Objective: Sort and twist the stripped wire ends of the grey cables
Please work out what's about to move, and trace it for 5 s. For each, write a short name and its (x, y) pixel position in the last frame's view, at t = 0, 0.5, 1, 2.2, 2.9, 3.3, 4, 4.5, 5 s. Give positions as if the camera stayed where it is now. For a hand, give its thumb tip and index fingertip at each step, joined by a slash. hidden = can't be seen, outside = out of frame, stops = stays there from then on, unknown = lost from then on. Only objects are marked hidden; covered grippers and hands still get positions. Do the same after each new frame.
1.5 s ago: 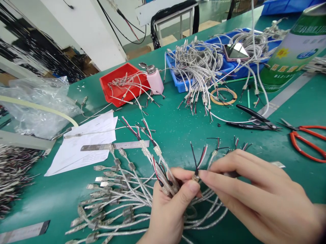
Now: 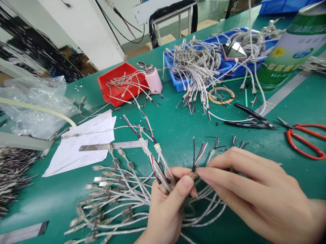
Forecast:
thin metal blade: (230, 170) (232, 173) (229, 172) (229, 172) (229, 172) hidden hidden (223, 169) (227, 178)
left hand: (190, 176)/(193, 178) (192, 177)/(194, 179) (190, 175)/(193, 177) (191, 175)/(194, 177) (190, 176)/(190, 175) (190, 176)/(189, 175) (191, 175)/(188, 174) (197, 178)/(194, 180) (196, 178)/(197, 184)
right hand: (216, 178)/(198, 174) (219, 176)/(198, 174) (218, 174)/(198, 173) (217, 176)/(199, 173) (217, 177)/(197, 174) (217, 181)/(200, 177) (216, 177)/(199, 173) (201, 170)/(202, 179) (208, 171)/(203, 181)

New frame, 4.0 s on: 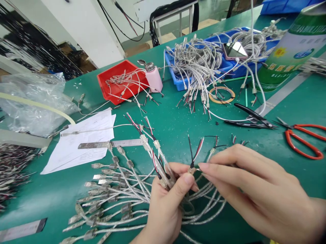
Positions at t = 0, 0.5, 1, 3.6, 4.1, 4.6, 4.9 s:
bundle of grey cables: (167, 179) (170, 181) (170, 182) hidden hidden (176, 189) (176, 185)
thin metal blade: hidden (224, 167) (228, 176) hidden hidden hidden (231, 173)
left hand: (192, 173)/(188, 171) (197, 176)/(194, 178) (196, 176)/(197, 182) unknown
right hand: (216, 174)/(200, 170) (201, 168)/(203, 177) (208, 169)/(203, 179) unknown

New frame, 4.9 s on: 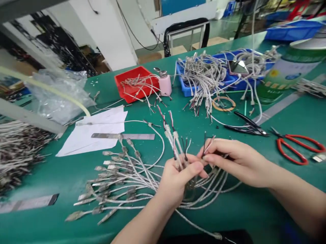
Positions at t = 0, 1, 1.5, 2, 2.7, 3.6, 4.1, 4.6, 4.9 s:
thin metal blade: (224, 156) (218, 157) (208, 160) (208, 160) (272, 112) (222, 140) (216, 145) (202, 153) (201, 155)
left hand: (203, 162)/(202, 165) (203, 163)/(196, 159) (201, 164)/(194, 160) (202, 165)/(195, 161) (198, 157)/(192, 146) (202, 160)/(201, 158) (199, 158)/(197, 155) (192, 154)/(193, 153) (192, 156)/(194, 154)
right hand: (206, 156)/(205, 165) (222, 159)/(201, 149) (212, 161)/(197, 151) (212, 162)/(196, 151) (253, 115)/(246, 98) (203, 143)/(204, 150) (204, 146)/(197, 148) (207, 158)/(194, 148) (205, 157)/(195, 153)

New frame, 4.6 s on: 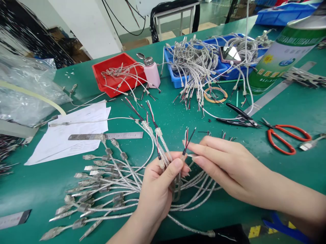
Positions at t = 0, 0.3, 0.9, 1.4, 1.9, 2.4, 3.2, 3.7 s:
thin metal blade: (193, 156) (192, 158) (193, 158) (203, 151) (192, 157) (194, 158) hidden hidden
left hand: (181, 158)/(183, 156) (182, 160)/(184, 157) (186, 160)/(187, 158) (184, 158)/(186, 159) (184, 158)/(186, 159) (184, 159)/(187, 162) (183, 160)/(186, 162) (187, 163)/(187, 162)
right hand: (199, 162)/(184, 150) (197, 161)/(185, 155) (197, 162)/(189, 159) (203, 155)/(192, 152) (199, 157)/(197, 164) (200, 158)/(196, 164) (202, 157)/(197, 167) (200, 158)/(201, 170)

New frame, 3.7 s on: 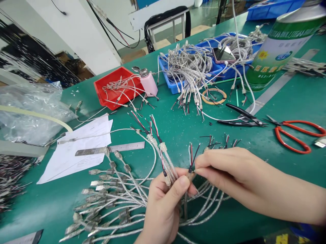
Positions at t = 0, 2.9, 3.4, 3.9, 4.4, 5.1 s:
bundle of grey cables: (171, 178) (175, 182) (176, 178) (171, 178) stops
thin metal blade: hidden hidden (222, 170) (218, 169) (208, 175) (196, 175)
left hand: (188, 176)/(188, 174) (192, 181)/(195, 178) (191, 179)/(195, 179) (186, 177)/(190, 176) (186, 176)/(189, 176) (186, 177)/(186, 175)

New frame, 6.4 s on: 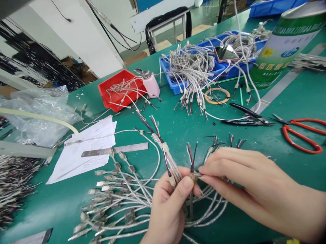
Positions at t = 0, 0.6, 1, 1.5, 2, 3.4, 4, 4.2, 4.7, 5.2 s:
thin metal blade: (200, 176) (199, 178) (198, 178) (201, 175) (199, 175) (222, 172) (202, 174) (202, 175) stops
left hand: (190, 176)/(191, 174) (195, 180)/(193, 176) (195, 180)/(193, 176) (190, 176)/(191, 174) (191, 177)/(191, 174) (197, 181)/(193, 177) (191, 179)/(189, 175) (192, 179)/(190, 176) (196, 181)/(192, 177) (193, 179)/(190, 177)

